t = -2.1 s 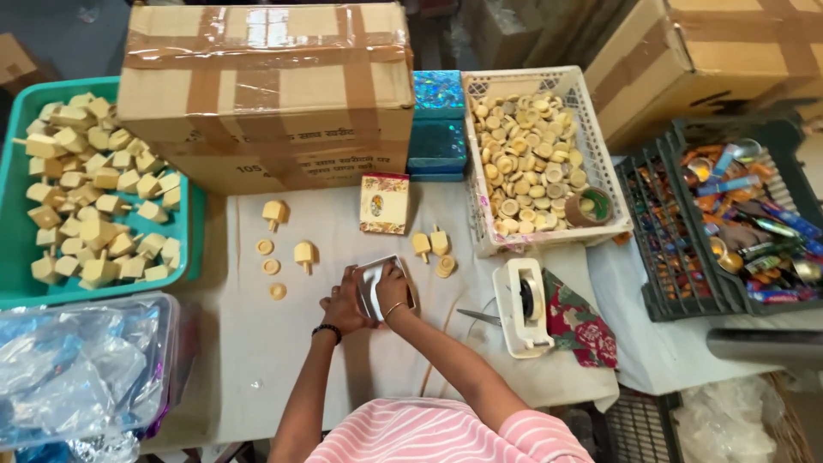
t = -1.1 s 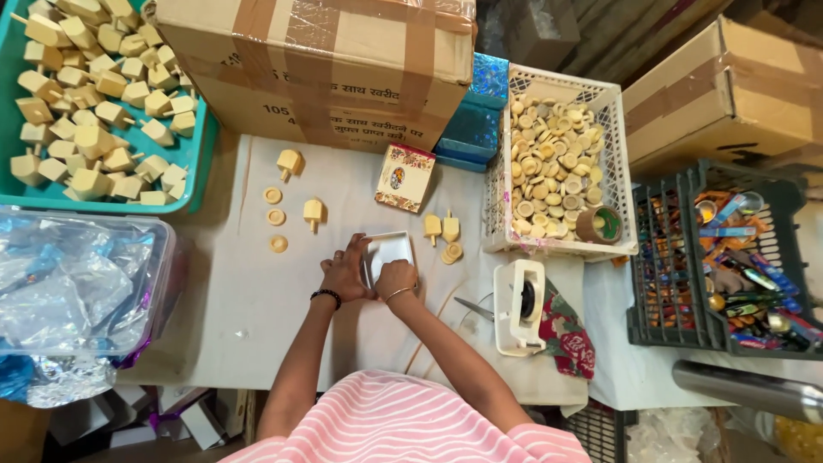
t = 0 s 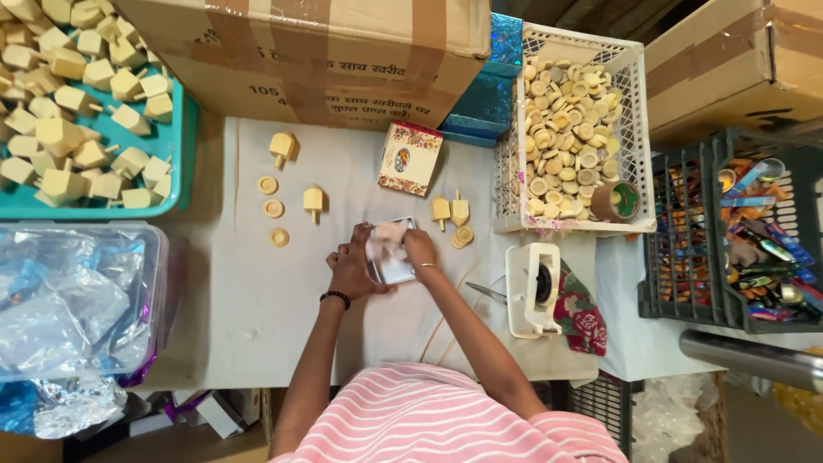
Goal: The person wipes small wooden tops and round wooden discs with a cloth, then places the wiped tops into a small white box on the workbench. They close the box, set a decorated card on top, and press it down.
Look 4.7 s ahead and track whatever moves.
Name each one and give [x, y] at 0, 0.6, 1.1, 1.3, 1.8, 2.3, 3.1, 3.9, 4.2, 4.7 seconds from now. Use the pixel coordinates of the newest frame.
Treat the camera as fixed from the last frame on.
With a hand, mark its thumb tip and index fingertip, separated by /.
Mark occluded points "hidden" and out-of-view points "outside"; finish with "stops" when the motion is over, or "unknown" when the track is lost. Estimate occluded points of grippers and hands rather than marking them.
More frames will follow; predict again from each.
small white box tray: [392, 251] [407, 245] [406, 247] [404, 251] [406, 249] [400, 259] [394, 252] [378, 215] stops
pale pink cloth: [390, 235] [393, 220] [382, 235] [386, 240] [402, 297] [416, 290] [440, 277] [410, 282] [421, 284] [421, 284]
left hand: [391, 295]/[370, 228] [386, 284]/[367, 236] [393, 291]/[370, 222] [395, 293]/[365, 225] [384, 290]/[380, 215] [378, 297]/[380, 223] [395, 287]/[364, 230] [380, 254]/[375, 219] [407, 255]/[415, 233] [440, 248]/[467, 209]
right hand: [404, 237]/[397, 243] [375, 242]/[375, 231] [378, 237]/[373, 226] [376, 242]/[374, 241] [394, 266]/[388, 266] [404, 264]/[408, 266] [455, 260]/[455, 257] [430, 282]/[436, 273] [441, 278]/[447, 268] [434, 280]/[439, 268]

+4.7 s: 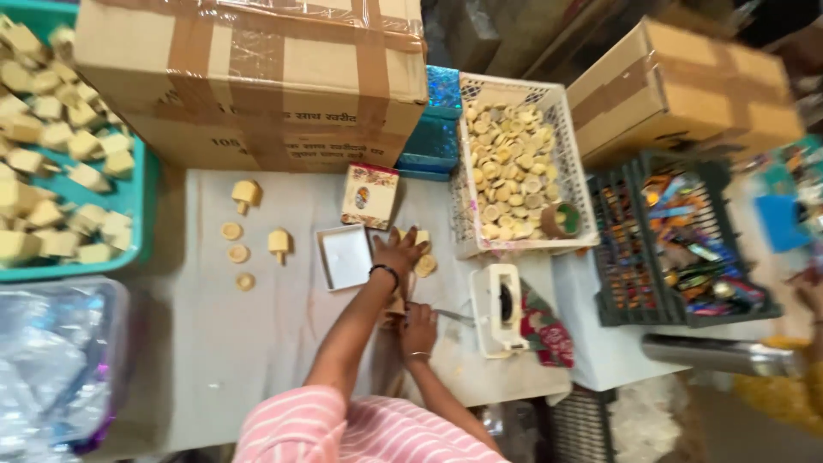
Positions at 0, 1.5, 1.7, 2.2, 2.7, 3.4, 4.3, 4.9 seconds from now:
wooden spinning top: [422, 239] [374, 331] [385, 317] [365, 279] [349, 274] [327, 248] stops
wooden spinning top: hidden [370, 354] [378, 344] [361, 347] [354, 333] [351, 334] [334, 302] [339, 289]
left hand: [406, 283]/[427, 242] [369, 332]/[370, 315] [383, 320]/[380, 301] [364, 336]/[340, 303] [366, 328]/[337, 291] [361, 329]/[341, 294] [312, 296]/[330, 284] [322, 301]/[324, 290]
right hand: [405, 316]/[408, 303] [392, 331]/[392, 311] [393, 325]/[392, 304] [363, 288]/[374, 269] [351, 285]/[351, 263] [335, 262]/[332, 242] [344, 319]/[338, 288] [350, 301]/[340, 276]

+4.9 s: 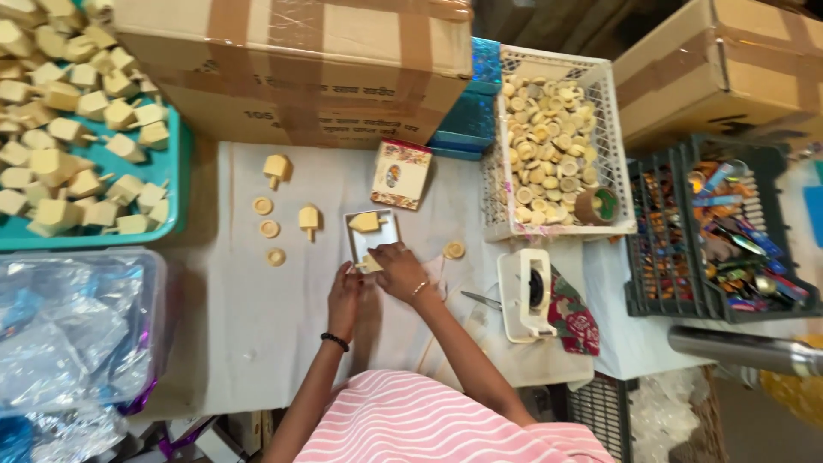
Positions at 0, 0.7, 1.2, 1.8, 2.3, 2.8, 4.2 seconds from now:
round wooden disc: [455, 248] [455, 248] [430, 263] [396, 282] [406, 269] [406, 238] hidden
round wooden disc: [453, 251] [453, 251] [427, 264] [391, 283] [369, 285] [362, 283] [388, 246]
round wooden disc: [451, 252] [451, 252] [424, 267] [387, 287] [371, 295] [362, 301] [345, 271]
left hand: [353, 273]/[354, 263] [361, 277]/[363, 266] [375, 281]/[381, 275] [371, 267]/[388, 261] [374, 280]/[378, 273] [356, 269]/[366, 283] [337, 274]/[350, 265]
right hand: [379, 276]/[372, 250] [392, 253]/[385, 238] [438, 247]/[447, 234] [390, 292]/[385, 269] [392, 272]/[397, 258] [407, 240]/[406, 228] [390, 257]/[389, 252]

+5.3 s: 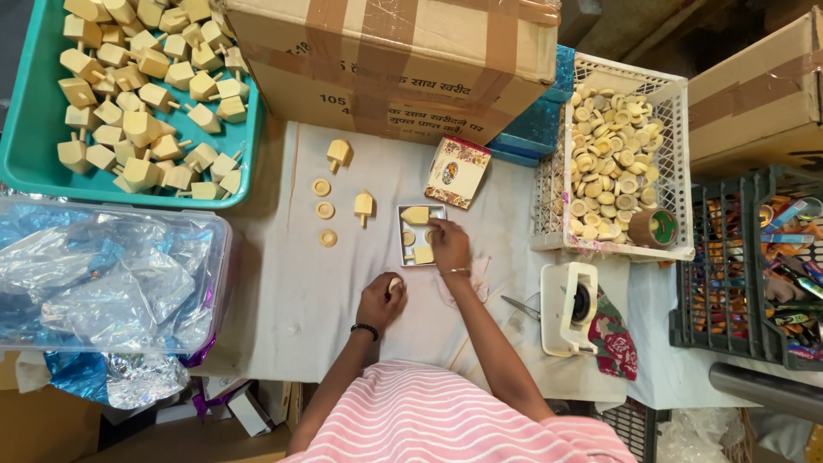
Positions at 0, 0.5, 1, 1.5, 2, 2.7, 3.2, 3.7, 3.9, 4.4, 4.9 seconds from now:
round wooden disc: [395, 284] [396, 283] [389, 275] [413, 283] [423, 235] stops
left hand: [400, 283]/[399, 280] [400, 281]/[400, 279] [387, 273]/[391, 263] [410, 282]/[406, 257] [373, 279]/[363, 252] [374, 278]/[364, 252] [371, 276]/[361, 249] [370, 277]/[360, 250] [372, 277]/[361, 251] [369, 274]/[361, 247] [366, 283]/[358, 258]
right hand: [436, 228]/[431, 220] [437, 246]/[436, 240] [416, 267]/[418, 245] [413, 294]/[413, 269] [409, 244]/[428, 236] [411, 241]/[430, 234] [410, 236]/[430, 232] [466, 257]/[474, 253] [472, 278]/[487, 267] [463, 285]/[483, 270] [463, 284]/[481, 269]

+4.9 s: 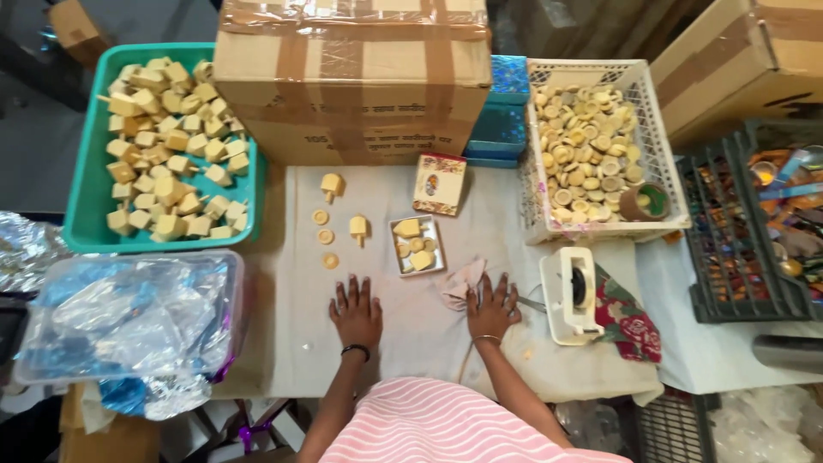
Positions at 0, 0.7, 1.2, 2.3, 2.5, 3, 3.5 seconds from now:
decorated card lid: [440, 184] [440, 184] [440, 184] [412, 251] [416, 255] stops
left hand: [375, 300]/[365, 278] [404, 296]/[404, 284] [408, 301]/[409, 274] [404, 308]/[406, 283] [406, 307]/[407, 289] [401, 302]/[396, 280] [404, 299]/[395, 278]
right hand: [471, 291]/[486, 274] [480, 293]/[487, 277] [477, 209]/[487, 201] [399, 268]/[434, 234] [400, 276]/[438, 241] [396, 274]/[438, 243] [398, 288]/[435, 247]

